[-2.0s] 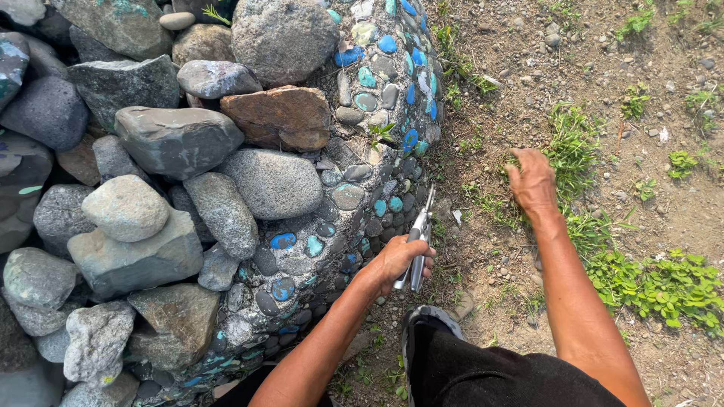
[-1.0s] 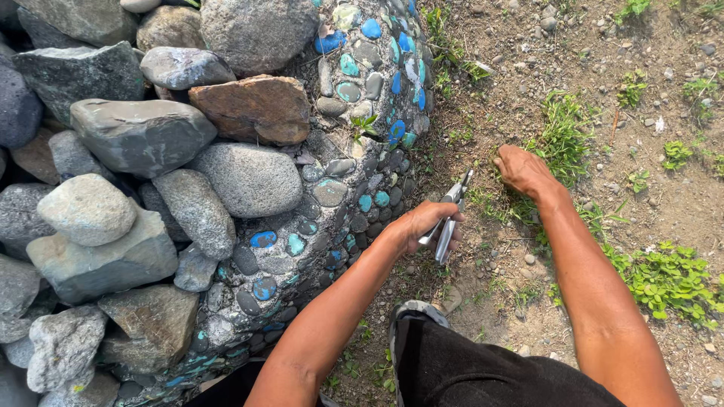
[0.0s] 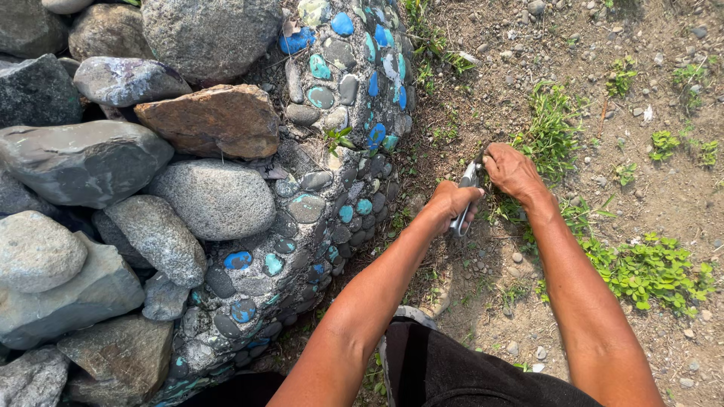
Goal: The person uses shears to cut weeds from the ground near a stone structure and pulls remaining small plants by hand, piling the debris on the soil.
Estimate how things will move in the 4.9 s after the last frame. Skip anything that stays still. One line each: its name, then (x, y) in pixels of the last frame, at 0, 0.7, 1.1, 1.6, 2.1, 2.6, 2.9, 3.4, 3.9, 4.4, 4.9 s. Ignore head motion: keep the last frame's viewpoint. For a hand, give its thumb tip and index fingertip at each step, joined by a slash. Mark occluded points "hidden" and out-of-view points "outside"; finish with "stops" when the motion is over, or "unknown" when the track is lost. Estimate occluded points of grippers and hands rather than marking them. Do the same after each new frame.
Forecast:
silver pruning shears: (467, 192) (411, 226) (409, 237) (396, 247) (396, 246) (399, 249) (405, 252) (404, 245) (396, 238) (391, 241) (381, 256)
clump of grassy weeds: (512, 206) (589, 193) stops
left hand: (479, 194)/(474, 204) (420, 244)/(418, 249) (421, 251)/(419, 254) (404, 261)/(409, 265) (406, 261)/(410, 265) (409, 262)/(412, 267) (413, 270)/(416, 276) (414, 269)/(411, 269) (407, 259)/(403, 261) (400, 264)/(400, 266) (392, 280)/(390, 280)
right hand: (487, 159)/(496, 164) (592, 184)/(586, 171) (460, 201)/(458, 185) (460, 197)/(460, 187) (464, 203)/(468, 210) (488, 165)/(484, 163) (464, 138)/(469, 121) (471, 94)/(477, 99) (453, 129)/(464, 138) (446, 104)/(452, 94) (467, 106)/(473, 115)

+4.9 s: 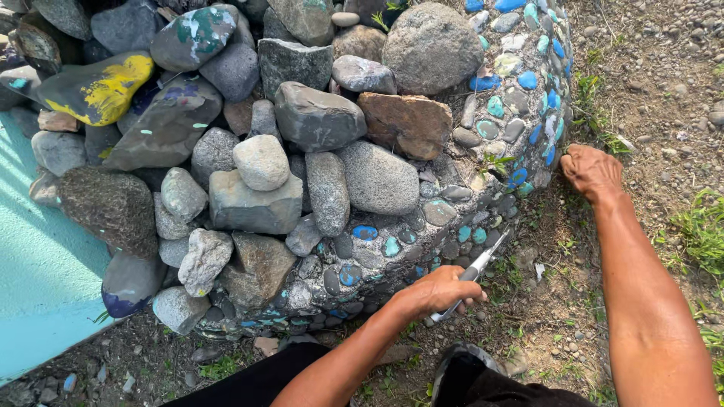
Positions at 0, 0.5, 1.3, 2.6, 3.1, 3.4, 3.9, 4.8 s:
silver pruning shears: (474, 271) (469, 251) (633, 82) (618, 129) (610, 127) (597, 117) (607, 122) (613, 138)
left hand: (484, 295)/(475, 297) (480, 276)/(471, 275) (636, 125)/(613, 119) (604, 169)/(607, 121) (599, 163)/(598, 119) (594, 154)/(588, 111) (600, 159)/(594, 117) (599, 175)/(601, 131)
right hand: (575, 159)/(579, 168) (565, 169)/(567, 154) (586, 178)/(591, 179) (573, 169)/(596, 158) (560, 175)/(558, 189) (573, 238)/(585, 227) (560, 173)/(568, 167) (565, 173)/(559, 181)

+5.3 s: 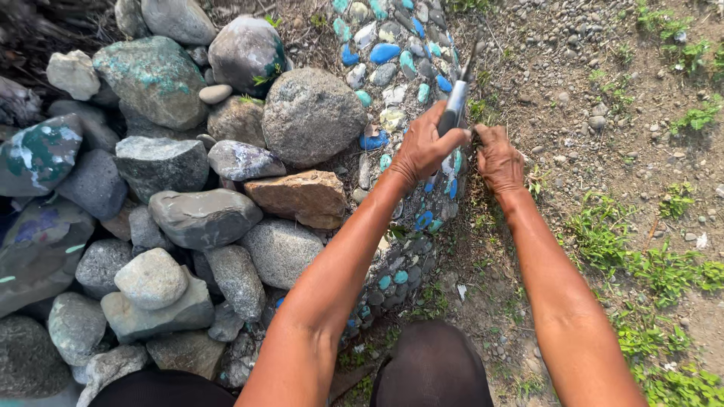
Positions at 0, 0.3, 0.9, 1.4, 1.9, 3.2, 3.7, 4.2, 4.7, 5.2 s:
silver pruning shears: (457, 97) (459, 146) (466, 160) (462, 149) (474, 160) (432, 96) (448, 103) (452, 100) (467, 118) (494, 170)
left hand: (463, 135)/(450, 128) (467, 149)/(474, 157) (478, 159)/(477, 166) (475, 156)/(470, 165) (484, 181)/(469, 195) (421, 112)/(456, 114) (437, 118)/(472, 126) (441, 107)/(476, 114) (469, 127)/(481, 136) (499, 204)/(493, 207)
right hand: (484, 150)/(484, 133) (488, 127)/(485, 123) (471, 110)/(477, 105) (466, 117)/(470, 114) (484, 113)/(486, 112) (494, 114)/(489, 95) (491, 109)/(499, 120) (534, 165)/(532, 154) (581, 210)/(576, 209) (465, 296)/(473, 271)

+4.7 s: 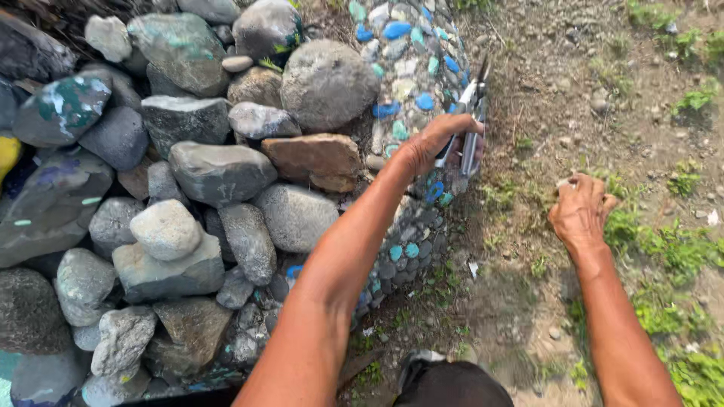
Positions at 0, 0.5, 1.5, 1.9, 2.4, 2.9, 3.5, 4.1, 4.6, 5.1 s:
silver pruning shears: (471, 113) (508, 158) (519, 261) (541, 280) (574, 278) (543, 161) (629, 168) outside (652, 294) (469, 270)
rusty knife-like digging tool: (349, 359) (349, 359) (349, 359) outside outside outside outside outside outside outside
left hand: (474, 121)/(481, 132) (515, 190)/(503, 195) (521, 293)/(508, 279) (538, 309)/(514, 289) (571, 310)/(541, 283) (525, 186)/(498, 152) (585, 182)/(597, 140) (716, 315)/outside (611, 291)/(635, 269) (462, 273)/(451, 261)
right hand: (560, 205)/(556, 203) (458, 288)/(464, 264) (407, 403)/(395, 386) (398, 398)/(392, 382) (489, 406)/(494, 396) outside outside outside outside unknown

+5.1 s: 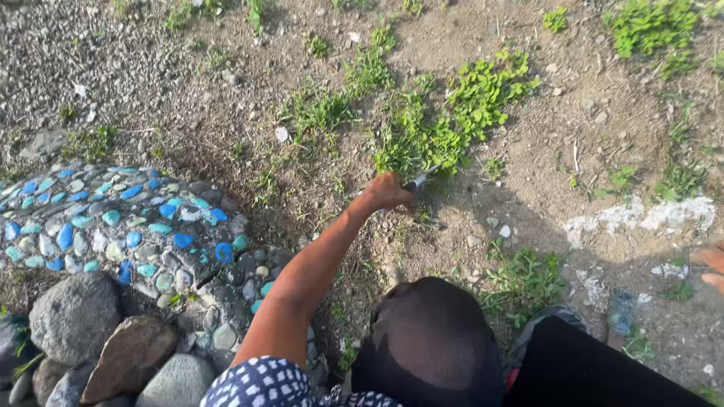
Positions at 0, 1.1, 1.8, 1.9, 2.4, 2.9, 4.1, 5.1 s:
silver pruning shears: (414, 184) (336, 200) (412, 187) (419, 183) (388, 188) (416, 191) (388, 189) (421, 178)
small leafy weed sprig: hidden (422, 141) (452, 149) (455, 157) (446, 137) (448, 146) hidden hidden
left hand: (409, 194)/(396, 191) (334, 222)/(321, 210) (418, 186)/(419, 196) (424, 177)/(424, 187) (389, 186)/(398, 192) (408, 186)/(427, 199) (386, 191)/(397, 194) (409, 175)/(434, 187)

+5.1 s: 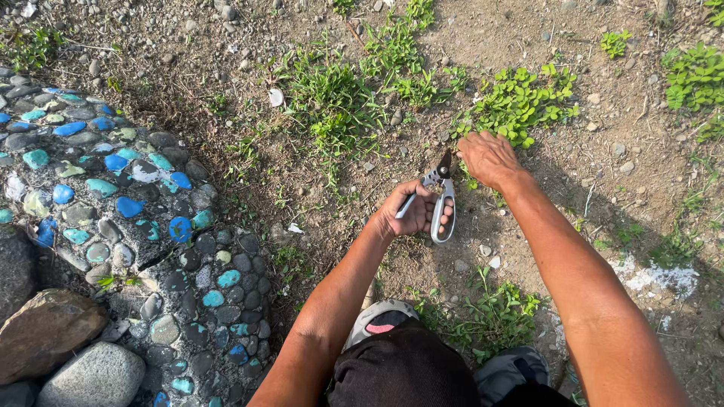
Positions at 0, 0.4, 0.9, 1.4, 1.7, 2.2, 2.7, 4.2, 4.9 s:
silver pruning shears: (437, 194) (438, 190) (431, 195) (420, 205) (438, 203) (451, 196) (419, 182) (448, 205) (447, 202)
small leafy weed sprig: hidden hidden (467, 173) (506, 167) (518, 166) (525, 168) (568, 192) (561, 208) (561, 208)
left hand: (424, 192)/(451, 204) (426, 189)/(446, 199) (438, 192)/(441, 195) (418, 207)/(431, 216) (431, 204)/(448, 217) (450, 199)/(460, 204) (424, 187)/(436, 191) (447, 203)/(458, 215) (453, 197)/(457, 204)
right hand: (464, 152)/(467, 155) (470, 157)/(463, 156) (473, 161)/(473, 167) (450, 167)/(451, 149) (468, 155)/(469, 152) (476, 155)/(478, 154) (509, 189)/(509, 179) (481, 160)/(478, 156) (467, 164)/(469, 159)

